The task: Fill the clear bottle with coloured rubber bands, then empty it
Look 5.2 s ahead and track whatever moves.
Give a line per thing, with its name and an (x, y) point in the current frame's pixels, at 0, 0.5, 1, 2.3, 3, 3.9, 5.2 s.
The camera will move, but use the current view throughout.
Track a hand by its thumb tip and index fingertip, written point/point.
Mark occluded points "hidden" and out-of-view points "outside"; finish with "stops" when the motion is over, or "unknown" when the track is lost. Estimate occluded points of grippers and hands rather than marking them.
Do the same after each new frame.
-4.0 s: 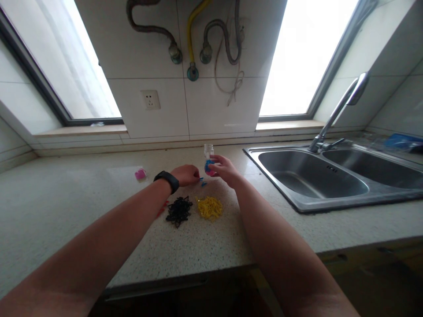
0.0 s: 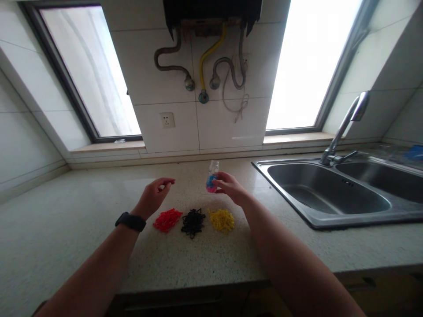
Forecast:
clear plastic bottle: (213, 177) (195, 181) (189, 182) (171, 176) (165, 174) stops
bunch of red rubber bands: hidden hidden hidden hidden hidden (170, 214) (177, 187)
left hand: (171, 185)/(175, 181) (189, 204)/(191, 194) (188, 202)/(192, 194) (174, 191)/(171, 190) (169, 188)/(167, 187) (169, 187)/(167, 187) (167, 192)/(166, 188)
right hand: (213, 181)/(211, 177) (197, 184)/(196, 180) (191, 191)/(189, 179) (199, 197)/(193, 194) (178, 207)/(179, 211) (170, 219)/(172, 214) (179, 188)/(180, 188)

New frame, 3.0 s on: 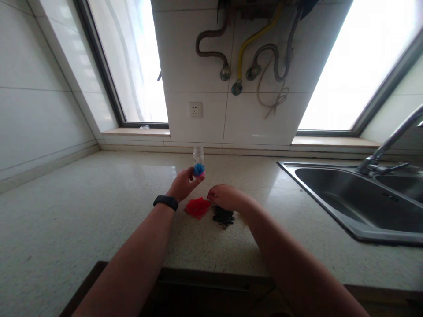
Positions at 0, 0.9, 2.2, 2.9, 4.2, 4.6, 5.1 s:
clear plastic bottle: (199, 164) (199, 164) (199, 167) (207, 178) (207, 180) (206, 174) (202, 166)
bunch of red rubber bands: hidden (202, 203) (211, 177) (222, 168) (218, 176) (210, 173) hidden
left hand: (203, 178)/(199, 177) (203, 177)/(199, 176) (200, 181)/(197, 177) (201, 191)/(201, 183) (201, 192)/(202, 183) (204, 188)/(201, 182) (207, 181)/(206, 178)
right hand: (211, 197)/(210, 201) (203, 207)/(203, 203) (213, 178)/(213, 179) (223, 170)/(223, 172) (222, 173)/(217, 168) (228, 174)/(225, 173) (234, 200)/(234, 201)

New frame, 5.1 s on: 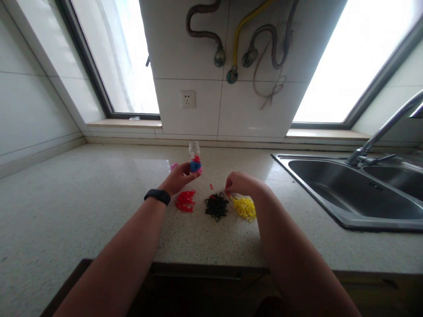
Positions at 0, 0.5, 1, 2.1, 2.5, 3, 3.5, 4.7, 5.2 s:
clear plastic bottle: (195, 158) (196, 159) (197, 160) (197, 160) (197, 160) (197, 159) (196, 159) (206, 170) (206, 171)
bunch of red rubber bands: (227, 193) (221, 187) (213, 194) (213, 191) (213, 194) (213, 180) (209, 187) (223, 159) (212, 170)
left hand: (200, 174)/(200, 171) (200, 175)/(199, 172) (200, 175)/(200, 173) (200, 176)/(199, 173) (200, 176)/(200, 173) (200, 175)/(199, 173) (200, 175)/(199, 173) (202, 185)/(202, 176) (203, 185)/(203, 179)
right hand: (228, 192)/(228, 193) (223, 189)/(221, 190) (214, 196)/(212, 195) (213, 197)/(213, 196) (216, 198)/(212, 197) (215, 182)/(215, 181) (212, 185)/(214, 187) (226, 161)/(223, 161) (222, 161)/(215, 159)

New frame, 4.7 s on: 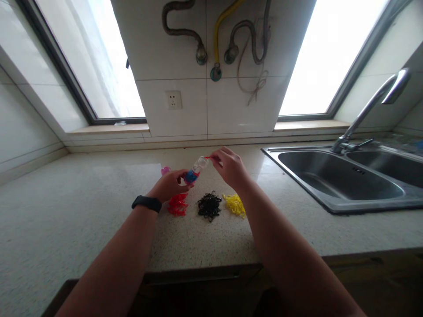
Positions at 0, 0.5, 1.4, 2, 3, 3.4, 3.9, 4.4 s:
clear plastic bottle: (196, 170) (196, 171) (159, 175) (157, 171) (162, 174) (163, 175) (169, 178) (170, 179)
bunch of red rubber bands: (210, 158) (201, 169) hidden hidden hidden hidden hidden hidden
bunch of red rubber bands: hidden hidden (176, 201) (172, 200) (178, 195) (175, 184) (182, 163) (178, 168)
left hand: (193, 186)/(193, 177) (194, 186)/(194, 180) (163, 187)/(167, 183) (161, 185)/(165, 180) (164, 189)/(166, 185) (165, 190)/(167, 185) (167, 194)/(169, 182) (168, 195)/(169, 184)
right hand: (214, 159)/(211, 160) (209, 160)/(202, 158) (173, 213)/(176, 203) (172, 197)/(171, 193) (175, 201)/(177, 199) (176, 186)/(177, 186) (183, 165)/(184, 165) (180, 168)/(176, 165)

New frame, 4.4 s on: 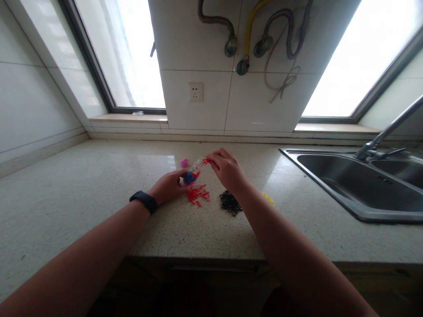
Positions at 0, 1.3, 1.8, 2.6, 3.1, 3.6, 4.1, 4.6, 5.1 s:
bunch of red rubber bands: (207, 161) (199, 168) hidden hidden hidden hidden hidden hidden hidden
bunch of red rubber bands: hidden hidden (209, 196) (207, 190) (206, 188) (204, 187) (204, 185) (208, 180) (215, 158)
right hand: (209, 161)/(205, 158) (214, 160)/(207, 151) (214, 186)/(212, 185) (208, 191)/(208, 191) (207, 193)/(206, 190) (207, 188)/(207, 188) (203, 186)/(203, 185) (209, 182)/(210, 181) (217, 160)/(216, 160)

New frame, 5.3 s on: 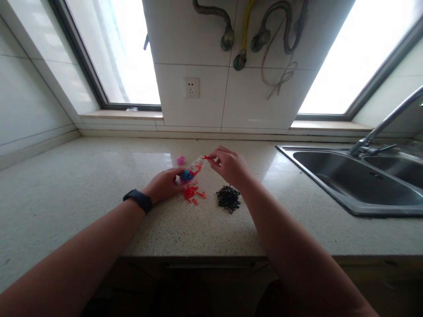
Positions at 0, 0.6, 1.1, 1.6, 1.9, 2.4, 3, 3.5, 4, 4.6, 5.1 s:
clear plastic bottle: (192, 170) (191, 170) (185, 165) (187, 166) (187, 165) (187, 166) (187, 165) (192, 172) (192, 171) (200, 158) (210, 157)
bunch of red rubber bands: (208, 158) (199, 163) hidden hidden hidden hidden hidden hidden hidden hidden hidden
bunch of red rubber bands: hidden hidden (202, 195) (200, 193) (198, 194) (194, 197) (196, 191) (202, 159) (198, 163) hidden hidden
left hand: (191, 185)/(190, 174) (190, 185)/(189, 175) (188, 179)/(186, 176) (188, 181)/(186, 178) (188, 181)/(187, 177) (188, 181)/(187, 177) (188, 181)/(186, 177) (192, 185)/(190, 174) (191, 185)/(189, 176) (199, 189)/(198, 176) (183, 203)/(191, 182)
right hand: (210, 160)/(209, 160) (206, 161)/(200, 157) (202, 193)/(209, 190) (204, 191)/(204, 190) (199, 196)/(203, 194) (196, 202)/(202, 203) (201, 196)/(202, 196) (207, 163)/(205, 162) (207, 161)/(201, 160) (196, 173)/(198, 161) (206, 167)/(209, 158)

